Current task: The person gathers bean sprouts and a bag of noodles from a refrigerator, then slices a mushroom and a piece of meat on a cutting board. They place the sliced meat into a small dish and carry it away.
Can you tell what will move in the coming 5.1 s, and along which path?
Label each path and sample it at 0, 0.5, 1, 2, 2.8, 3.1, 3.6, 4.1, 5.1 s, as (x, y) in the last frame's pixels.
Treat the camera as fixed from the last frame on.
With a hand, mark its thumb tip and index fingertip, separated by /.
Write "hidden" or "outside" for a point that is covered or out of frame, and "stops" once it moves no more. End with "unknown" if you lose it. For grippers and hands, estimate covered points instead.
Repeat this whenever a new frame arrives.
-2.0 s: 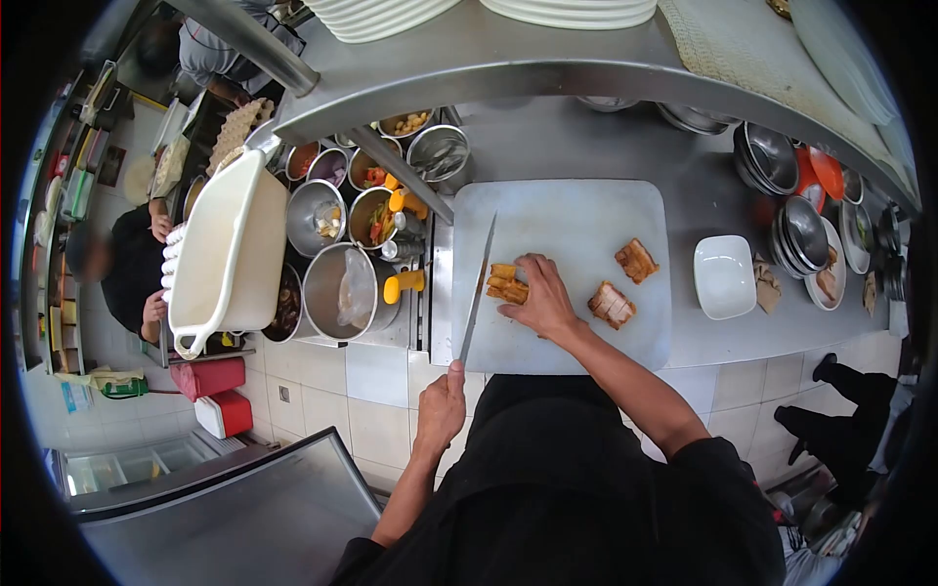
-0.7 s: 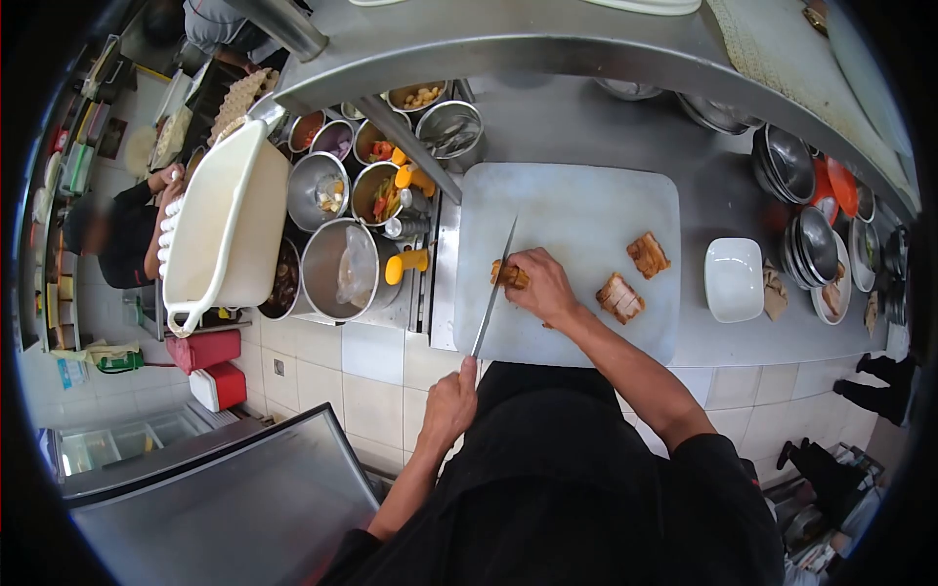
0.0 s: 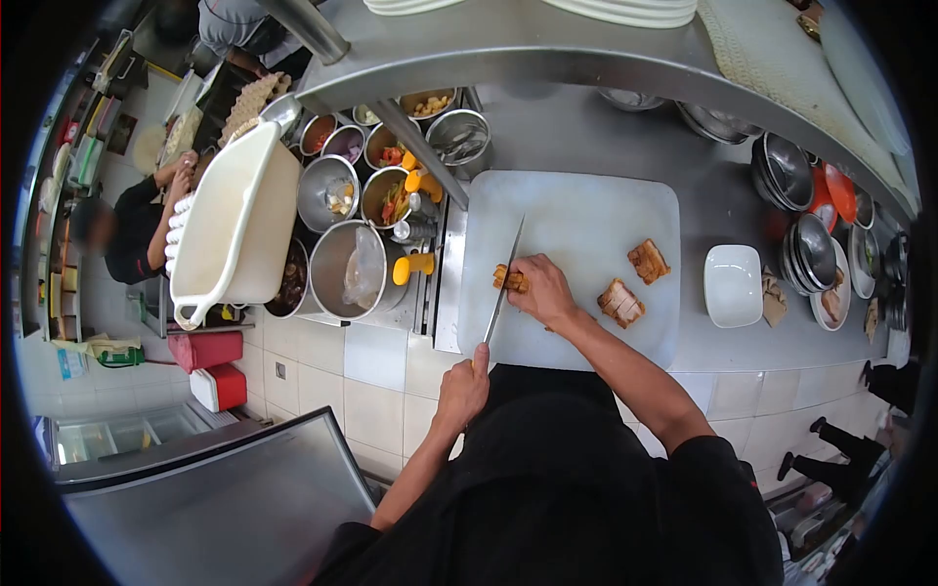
long knife with yellow handle: (503, 290) (520, 290) (519, 305) (495, 290) (408, 360) (419, 326) (409, 309) stops
roast pork strip: (510, 278) (519, 282) (517, 281) (520, 279) (508, 280) (509, 278) (513, 280) (521, 283) (577, 322)
roast pork strip: (550, 328) (550, 328) (550, 328) (550, 328) (550, 328) (550, 328) (550, 328) (550, 328) (577, 340)
left hand: (481, 341)/(477, 375) (494, 348)/(490, 381) (492, 360)/(483, 391) (466, 353)/(470, 388) (390, 397)/(389, 425) (413, 346)/(399, 354) (492, 296)/(491, 263) (503, 291)/(512, 267) (562, 329)/(574, 307)
right hand: (515, 289)/(513, 266) (538, 297)/(542, 273) (536, 297)/(537, 276) (528, 299)/(534, 267) (507, 288)/(504, 264) (508, 286)/(506, 261) (517, 295)/(513, 257) (527, 298)/(526, 259) (575, 336)/(586, 308)

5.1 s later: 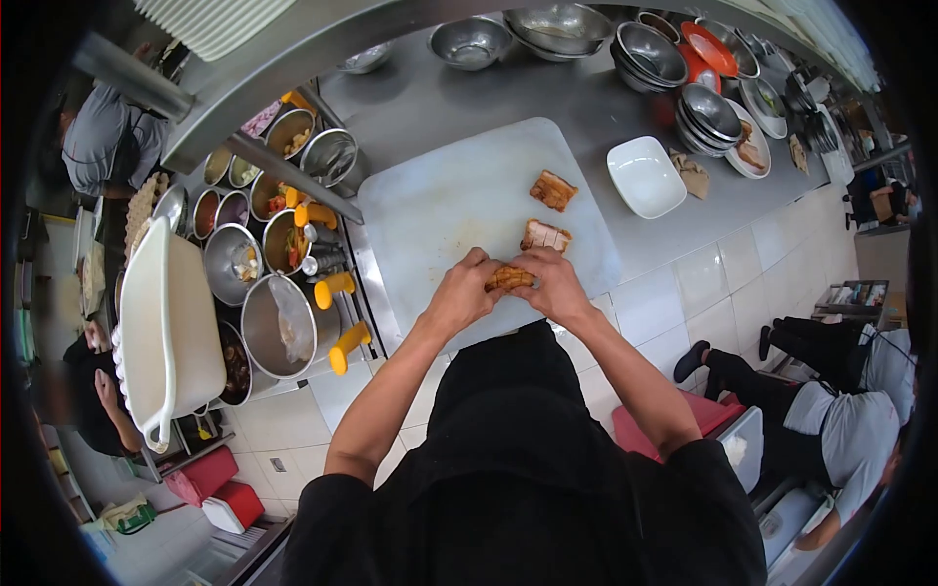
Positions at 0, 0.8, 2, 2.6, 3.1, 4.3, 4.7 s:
roast pork strip: (510, 275) (525, 271) (544, 240) (551, 193) (550, 188) (645, 183) (646, 181)
roast pork strip: (511, 284) (538, 267) (559, 230) (565, 184) (562, 181) (647, 184) (647, 184)
pale layered pork belly chunk: (545, 237) (545, 237) (548, 232) (557, 185) (556, 182) (652, 176) (653, 174)
browned pork belly chunk: (553, 190) (553, 190) (553, 190) (553, 190) (554, 183) (658, 171) (659, 169)
left hand: (498, 289)/(500, 264) (514, 283)/(522, 246) (537, 233)/(525, 221) (541, 183)/(534, 172) (542, 172)/(540, 169) (636, 178)/(644, 159) (623, 182)/(643, 144)
right hand: (515, 290)/(512, 259) (532, 284)/(532, 247) (561, 247)/(564, 237) (568, 201)/(574, 194) (567, 193)/(573, 193) (646, 198)/(669, 181) (644, 200)/(673, 175)

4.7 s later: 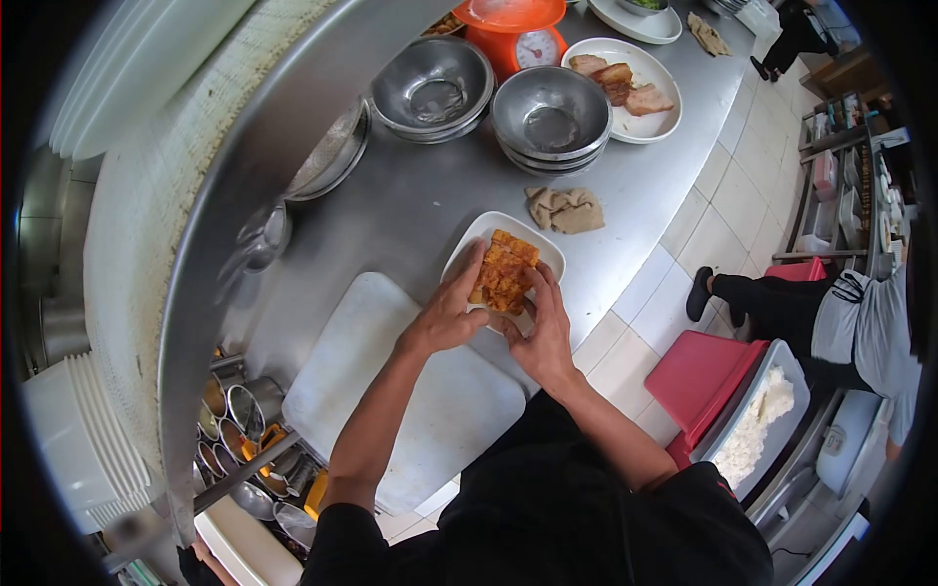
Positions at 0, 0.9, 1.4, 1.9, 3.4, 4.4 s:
crumpled brown cloth: (564, 208) (602, 273) (549, 353) (365, 384) (593, 220) (593, 220)
left hand: (472, 310)/(476, 233) (463, 292)/(464, 258) (448, 307)/(433, 284) (348, 565)/(348, 554) (408, 359)/(401, 349) (240, 263)/(247, 259)
right hand: (505, 318)/(528, 262) (596, 283)/(607, 270) (532, 364)/(547, 351) (384, 420)/(361, 414) (631, 264)/(632, 256) (618, 246)/(625, 242)

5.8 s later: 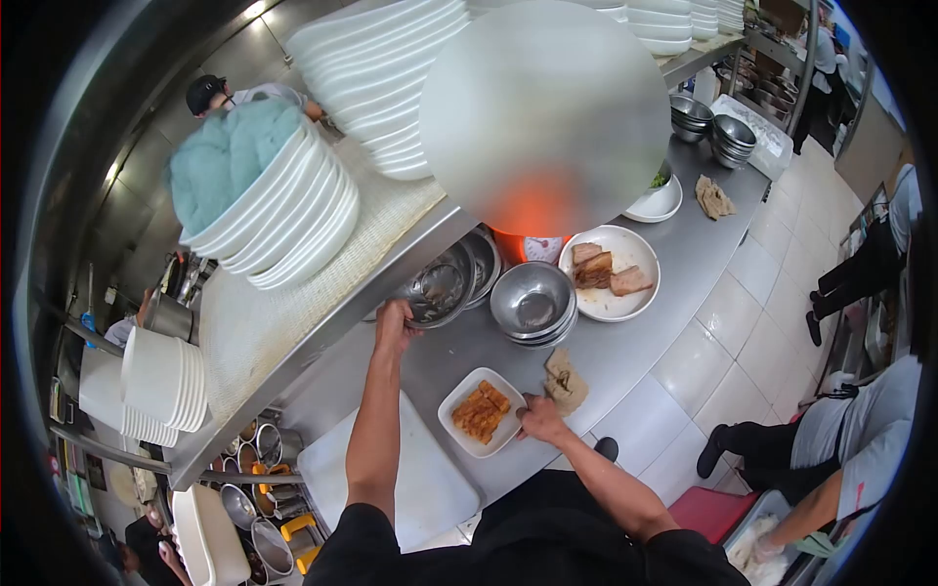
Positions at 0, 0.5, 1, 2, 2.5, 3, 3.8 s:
roast pork strip: (478, 415) (650, 388) (772, 272) (886, 318) hidden hidden hidden
roast pork strip: (469, 425) (640, 402) (764, 273) hidden hidden hidden hidden
pale layered pork belly chunk: (485, 406) (650, 377) (775, 274) hidden hidden hidden hidden
browned pork belly chunk: (494, 396) (662, 365) (784, 272) hidden hidden hidden hidden
small white square dish: (482, 413) (648, 384) (773, 276) (886, 320) hidden hidden hidden
steel mixing bowl: (437, 286) (386, 272) (386, 272) hidden hidden hidden hidden
left hand: (404, 305)/(407, 303) (527, 357)/(529, 366) (664, 392)/(650, 395) (720, 300)/(715, 304) (761, 287)/(750, 296) unknown
right hand: (520, 407)/(516, 404) (693, 383)/(681, 381) (790, 298)/(782, 290) (884, 336)/(881, 337) (885, 322)/(884, 330) unknown

